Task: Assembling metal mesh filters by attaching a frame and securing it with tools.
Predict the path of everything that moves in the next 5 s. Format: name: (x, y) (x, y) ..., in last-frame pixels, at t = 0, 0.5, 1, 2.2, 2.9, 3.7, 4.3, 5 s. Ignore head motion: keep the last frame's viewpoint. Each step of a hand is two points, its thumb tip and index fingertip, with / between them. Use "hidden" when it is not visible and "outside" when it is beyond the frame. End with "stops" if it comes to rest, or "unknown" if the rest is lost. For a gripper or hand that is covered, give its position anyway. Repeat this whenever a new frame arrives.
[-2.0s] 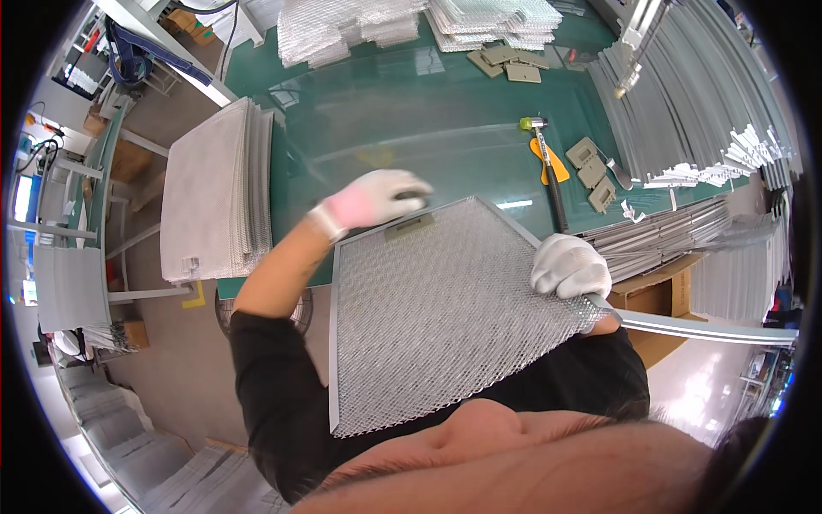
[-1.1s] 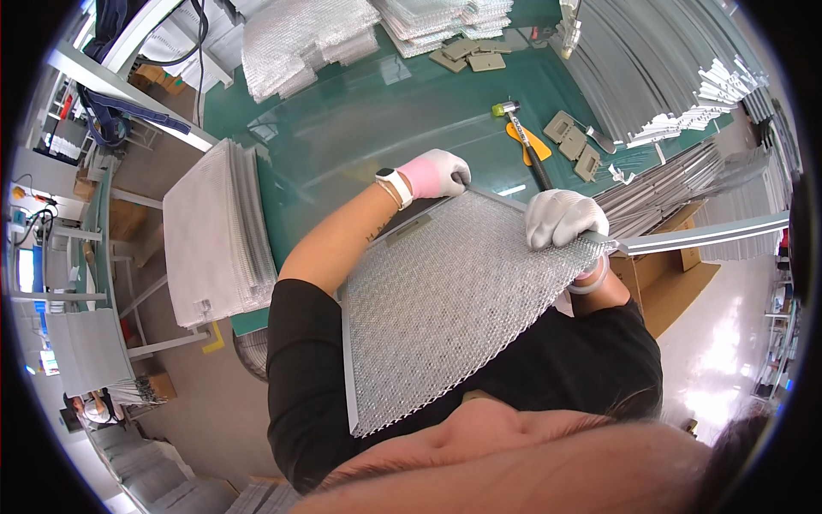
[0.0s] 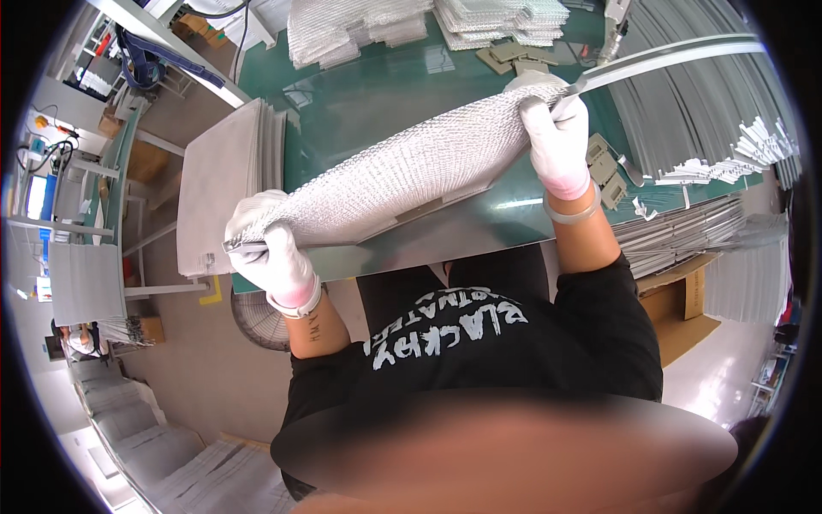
aluminium-framed mesh filter: (405, 173) (391, 164) (391, 200) (358, 190) (372, 196) (379, 181) (380, 150) (379, 149)
mallet with yellow-green head: (558, 168) (558, 168) (558, 168) (558, 168) (558, 168) (561, 154) (664, 175) (741, 212)
left hand: (278, 220)/(268, 208) (269, 197)/(263, 190) (290, 211)/(282, 198) (253, 177)/(220, 179) (255, 192)/(221, 185) (488, 150)/(534, 142) (538, 140)/(505, 132) (531, 149)/(505, 115)
right hand: (516, 99)/(505, 89) (511, 101)/(526, 21) (495, 134)/(428, 126) (414, 125)/(334, 123) (302, 172)/(286, 151) (567, 180)/(572, 163) (664, 235)/(692, 175) (674, 232)/(703, 180)

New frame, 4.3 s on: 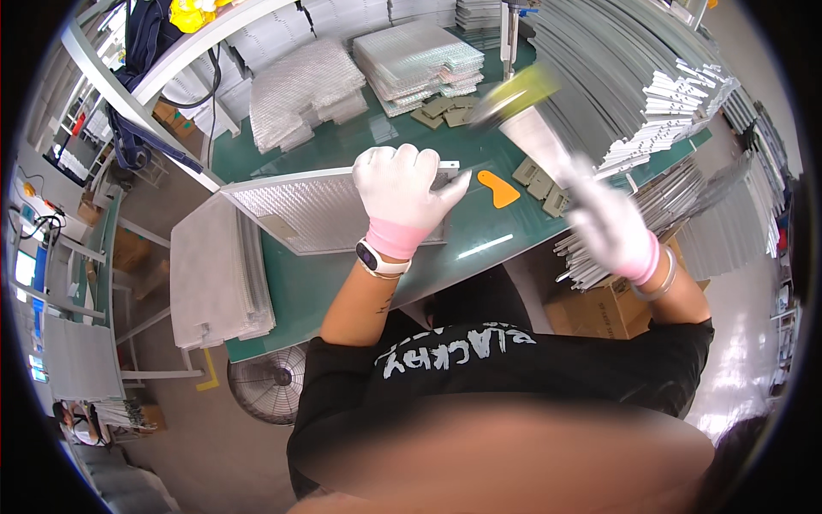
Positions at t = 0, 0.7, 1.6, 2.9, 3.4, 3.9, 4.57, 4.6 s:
aluminium-framed mesh filter: (337, 212) (336, 212) (351, 191) (343, 201) (340, 199) (337, 196) (398, 282) (391, 277)
mallet with yellow-green head: (555, 161) (638, 155) (503, 190) stops
orange power screwdriver with screw feeder: (510, 19) (510, 19) (468, 25) (387, 54) (340, 75) (436, 50) (469, 69) (467, 68)
left hand: (460, 176)/(430, 176) (458, 185)/(428, 163) (469, 169)/(447, 180) (468, 181)/(453, 154) (457, 176)/(437, 181) (452, 195)/(434, 196) (348, 285)/(321, 268) (352, 280)/(323, 260)
right hand: (583, 210)/(584, 150) (595, 206)/(600, 150) outside (361, 1)/(340, 10) (316, 40)/(292, 64) outside outside outside

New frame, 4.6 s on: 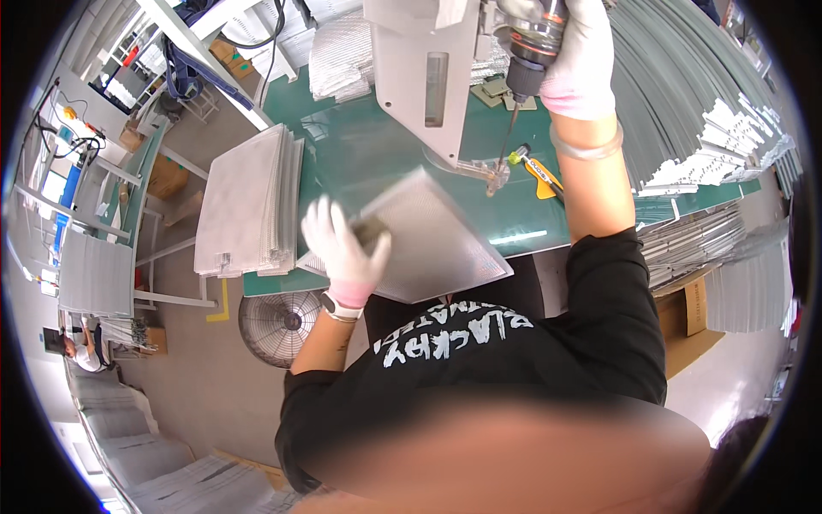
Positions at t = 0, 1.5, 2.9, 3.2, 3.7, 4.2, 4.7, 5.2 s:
aluminium-framed mesh filter: (417, 242) (495, 279) (418, 186) (492, 236) hidden (550, 184) (550, 182) (499, 203)
orange power screwdriver with screw feeder: (520, 39) (482, 139) (615, 25) outside stops
left hand: (378, 237)/(352, 212) (473, 274)/(472, 246) (391, 101)/(370, 86) (401, 232)/(382, 195) (260, 239)/(222, 235) (415, 220)/(419, 150) (454, 205)/(452, 156) (392, 236)/(402, 167)
right hand: outside (473, 174)/(406, 111) (583, 43)/outside (605, 228)/(608, 171) unknown

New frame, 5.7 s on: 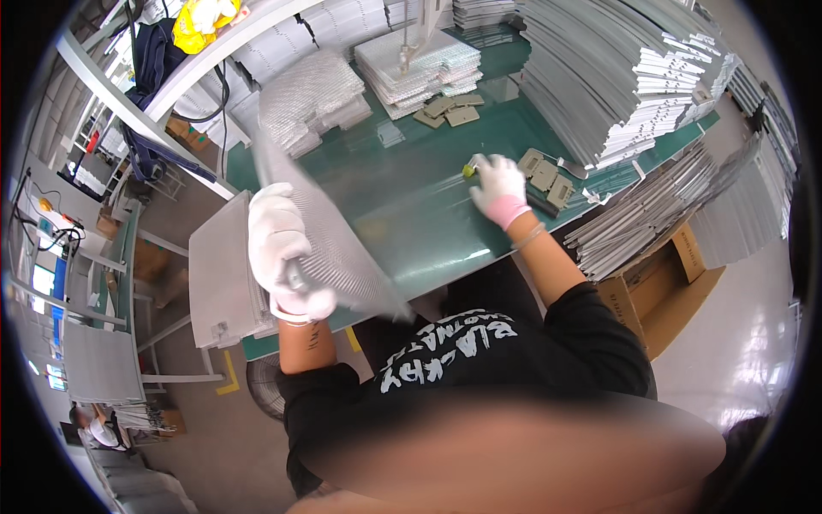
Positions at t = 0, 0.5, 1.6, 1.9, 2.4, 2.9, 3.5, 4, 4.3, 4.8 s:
aluminium-framed mesh filter: (327, 244) (318, 200) (418, 261) (587, 85) (683, 18) hidden hidden hidden hidden hidden
mallet with yellow-green head: (503, 186) (509, 157) (508, 193) (507, 200) stops
fine notched mesh sheet: (221, 270) (221, 270) (221, 270) (221, 270) (221, 263) (353, 226) (375, 235) (394, 222) stops
coarse notched mesh sheet: (311, 95) (311, 95) (311, 95) (311, 95) (311, 95) (311, 95) (297, 98) (293, 81) (332, 172) (386, 209)
left hand: (340, 304)/(309, 260) (417, 204)/(370, 158) (248, 259)/(308, 288) (252, 266)/(226, 258) (226, 299)/(204, 301) (377, 302)/(346, 276) (363, 276)/(332, 253) (386, 279)/(352, 261) (316, 279)/(318, 260) (366, 270)/(330, 252)
right hand: (481, 184)/(481, 165) (534, 186)/(515, 141) (528, 231)/(529, 222) (685, 178)/(688, 158) (709, 18)/(715, 29) (429, 148)/(421, 133) (326, 74)/(335, 53) (315, 33)/(310, 17) (402, 118)/(396, 95) (451, 234)/(448, 203)

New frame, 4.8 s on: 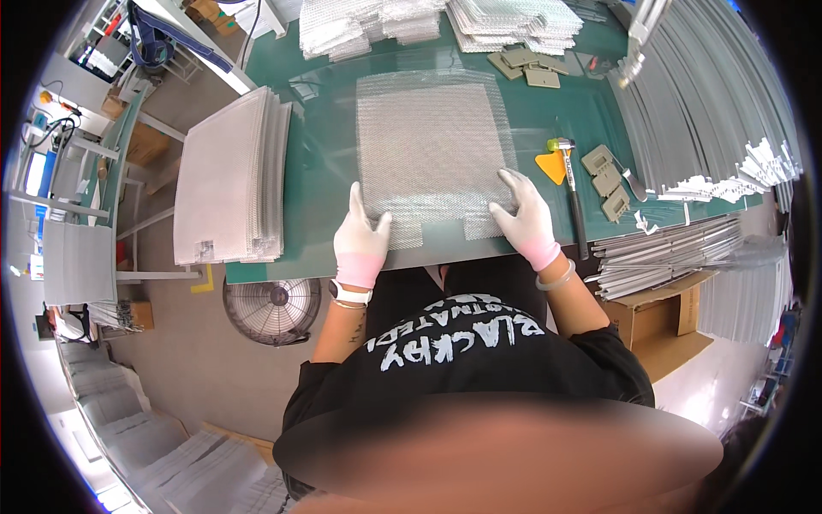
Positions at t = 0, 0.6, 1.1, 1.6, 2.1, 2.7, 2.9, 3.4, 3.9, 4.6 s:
shiny notched mesh sheet: (514, 13) (514, 13) (514, 13) (514, 13) outside (379, 108) (389, 113) (422, 114) (427, 148) (427, 154)
left hand: (388, 215)/(352, 182) (388, 223)/(354, 192) (383, 220)/(354, 185) (391, 223)/(377, 188) (383, 211)/(373, 187) (386, 206)/(379, 174) (350, 215)/(341, 185) (370, 217)/(342, 184) (400, 215)/(368, 184) (398, 215)/(367, 184)
right hand: (496, 205)/(504, 170) (490, 209)/(496, 176) (488, 211)/(493, 179) (490, 38)/(511, 28) outside (465, 235)/(495, 166) (515, 194)/(537, 142) (518, 187)/(544, 136) (497, 191)/(516, 145) (496, 188)/(500, 162)

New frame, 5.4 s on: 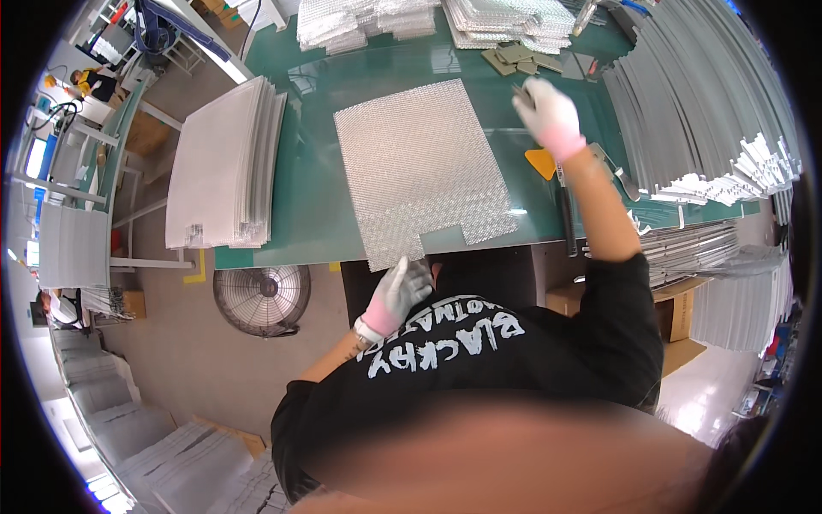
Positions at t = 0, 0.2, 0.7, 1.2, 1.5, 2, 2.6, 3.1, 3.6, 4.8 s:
shiny notched mesh sheet: (421, 170) (424, 173) (426, 181) (424, 182) (422, 183) (426, 181) (442, 206) stops
grey-green plastic handle: (524, 96) (458, 274) (450, 266) (442, 268) (443, 275) (442, 268) (490, 281) (486, 272) (491, 279) (483, 273)
left hand: (403, 260)/(420, 267) (407, 257)/(422, 259) (407, 264)/(422, 266) (430, 266)/(443, 276) (434, 267)/(439, 282) (437, 301)/(443, 297) (485, 253)/(490, 214) (479, 249)/(486, 210) unknown
right hand: (521, 106)/(527, 102) (464, 270)/(462, 262) (451, 267)/(446, 270) (445, 269)/(447, 277) (468, 251)/(464, 263) (446, 272)/(435, 275) (503, 262)/(491, 264) (490, 258)/(481, 259) (484, 275)/(475, 268) (477, 266)/(471, 261)

